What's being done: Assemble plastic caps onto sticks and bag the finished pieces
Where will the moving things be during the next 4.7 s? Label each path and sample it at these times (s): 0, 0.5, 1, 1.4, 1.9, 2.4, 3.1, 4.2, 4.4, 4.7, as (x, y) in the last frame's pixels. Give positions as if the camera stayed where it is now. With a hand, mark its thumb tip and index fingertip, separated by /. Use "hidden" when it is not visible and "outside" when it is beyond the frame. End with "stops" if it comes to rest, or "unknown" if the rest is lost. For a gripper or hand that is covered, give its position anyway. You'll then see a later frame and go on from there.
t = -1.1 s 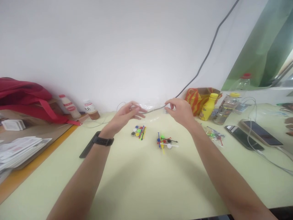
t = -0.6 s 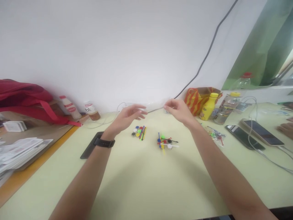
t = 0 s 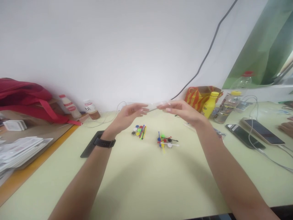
clear plastic zip bag: (155, 107) (159, 114) (161, 115) (162, 115) (162, 116) (162, 114) (159, 119) (149, 122) stops
green stick with cap: (163, 137) (163, 137) (163, 137) (163, 137) (163, 137) (163, 137) (163, 137) (163, 136) (165, 132) (166, 117)
left hand: (145, 110)/(149, 106) (150, 114)/(157, 112) (146, 108)/(155, 110) (145, 108)/(155, 110) (144, 107)/(153, 108) (143, 106)/(146, 98) (158, 131)/(163, 112) (147, 129)/(150, 117) (146, 128)/(150, 118) (145, 127)/(150, 120)
right hand: (166, 112)/(159, 109) (170, 131)/(152, 118) (171, 133)/(149, 114) (173, 133)/(148, 116) (172, 137)/(148, 116) (166, 116)/(152, 111) (157, 104)/(146, 118) (162, 131)/(162, 132) (165, 127)/(166, 128) (172, 115)/(172, 115)

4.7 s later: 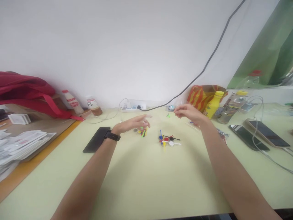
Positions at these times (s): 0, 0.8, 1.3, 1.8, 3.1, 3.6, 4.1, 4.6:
clear plastic zip bag: (151, 120) (157, 121) (153, 125) (151, 125) (151, 126) (151, 125) (153, 124) (151, 118)
green stick with cap: (168, 115) (158, 123) (148, 130) (144, 131) (148, 132) (147, 131) (152, 128) (149, 123)
blue stick with cap: (161, 137) (161, 137) (161, 137) hidden (154, 123) (153, 125) (156, 123) hidden
left hand: (148, 124)/(153, 117) (156, 127)/(162, 118) (156, 127)/(161, 119) (153, 125)/(159, 119) (157, 125)/(163, 118) (154, 118)/(160, 114) (155, 117)/(161, 124) (153, 117)/(153, 117)
right hand: (175, 113)/(175, 113) (165, 117)/(163, 118) (167, 116)/(166, 118) unknown

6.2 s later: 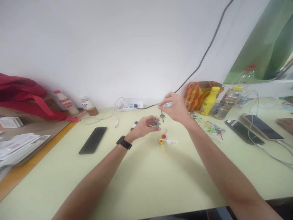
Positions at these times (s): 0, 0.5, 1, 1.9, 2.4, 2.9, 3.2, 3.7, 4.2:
clear plastic zip bag: (156, 118) (155, 113) (158, 119) (159, 119) (151, 111) (150, 112) (151, 113) (156, 117) (160, 119)
green stick with cap: (155, 124) (157, 124) (159, 125) (159, 123) (149, 117) (148, 119) (150, 121) (156, 125) (159, 126)
blue stick with cap: (155, 121) (153, 119) (159, 120) (158, 115) (147, 113) (146, 114) (148, 118) (154, 120) (161, 122)
black stick with cap: (163, 116) (160, 117) (164, 125) (162, 128) (153, 116) (153, 119) (154, 122) (160, 126) (163, 129)
red stick with cap: (164, 137) (164, 137) (164, 137) (164, 137) (164, 137) (168, 134) (173, 124) (170, 106) (172, 113)
left hand: (162, 129)/(160, 123) (159, 126)/(158, 119) (160, 130)/(161, 117) (153, 118)/(156, 110) (157, 121)/(156, 115) (156, 123)/(152, 118) (158, 126)/(154, 119) (161, 131)/(159, 123) (163, 130)/(161, 122)
right hand: (160, 106)/(160, 107) (162, 108)/(163, 111) (163, 109)/(163, 112) (162, 112)/(161, 115) (167, 101)/(165, 99) (171, 131)/(168, 132) (177, 121)/(176, 120) (175, 102)/(173, 101) (174, 107)/(172, 108)

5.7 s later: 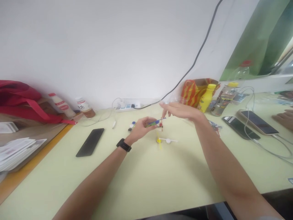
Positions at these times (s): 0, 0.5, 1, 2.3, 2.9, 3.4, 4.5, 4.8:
clear plastic zip bag: (157, 119) (157, 120) (151, 116) (153, 121) (153, 120) hidden (144, 116) (145, 118)
blue stick with cap: (157, 122) (157, 125) (150, 119) (155, 125) (155, 125) hidden (146, 119) (147, 121)
red stick with cap: (161, 125) (160, 128) (154, 122) (155, 128) (156, 128) hidden (148, 122) (147, 123)
white stick with cap: (168, 141) (168, 141) (168, 141) (158, 105) (158, 113) (153, 121) (142, 119) (144, 121)
yellow stick with cap: (158, 141) (158, 141) (158, 141) (158, 141) (158, 141) (158, 141) (159, 143) (154, 127)
left hand: (158, 127)/(158, 122) (159, 129)/(159, 121) (154, 125)/(153, 121) (158, 131)/(158, 128) (160, 131)/(158, 128) unknown
right hand: (160, 106)/(165, 120) (164, 120)/(165, 121) (168, 108)/(168, 108) (162, 96)/(160, 97) (159, 108)/(156, 110) (160, 111)/(159, 113) (163, 145)/(159, 145) (155, 127)/(155, 130)

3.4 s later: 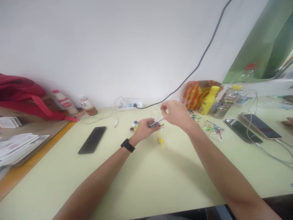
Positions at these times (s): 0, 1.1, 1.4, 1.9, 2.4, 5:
clear plastic zip bag: hidden (147, 115) (148, 117) (155, 120) (155, 120) hidden
blue stick with cap: hidden (149, 118) (150, 120) (157, 126) hidden hidden
red stick with cap: hidden (151, 120) (151, 122) (158, 128) (157, 126) hidden
white stick with cap: (156, 120) (145, 118) (147, 120) (153, 124) (153, 123) hidden
yellow stick with cap: (161, 141) (161, 142) (157, 126) (163, 112) (161, 118) hidden
right hand: (164, 110)/(163, 113) (165, 144)/(161, 145) (158, 127)/(158, 129) (165, 104)/(165, 110) (164, 110)/(160, 113) (165, 113)/(161, 116)

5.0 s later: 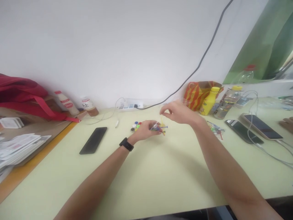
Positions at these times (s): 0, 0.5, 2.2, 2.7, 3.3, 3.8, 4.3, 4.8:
clear plastic zip bag: hidden (159, 120) (159, 120) (157, 120) (159, 122) (158, 123) (158, 123) (158, 142)
green stick with cap: hidden hidden hidden hidden hidden (158, 132) (156, 131) (156, 149)
blue stick with cap: hidden (159, 127) (159, 126) (160, 126) (163, 125) (163, 125) (161, 125) (161, 144)
black stick with cap: hidden hidden hidden hidden hidden (155, 133) (153, 134) (159, 151)
red stick with cap: hidden (163, 129) (162, 128) (163, 128) (165, 130) (165, 131) (164, 130) (165, 148)
white stick with cap: hidden (155, 124) (154, 125) hidden hidden hidden hidden (156, 143)
yellow stick with cap: hidden (161, 123) (160, 122) (160, 121) (160, 123) (159, 123) (159, 124) (158, 141)
right hand: (165, 114)/(162, 117) (162, 107)/(159, 117) unknown

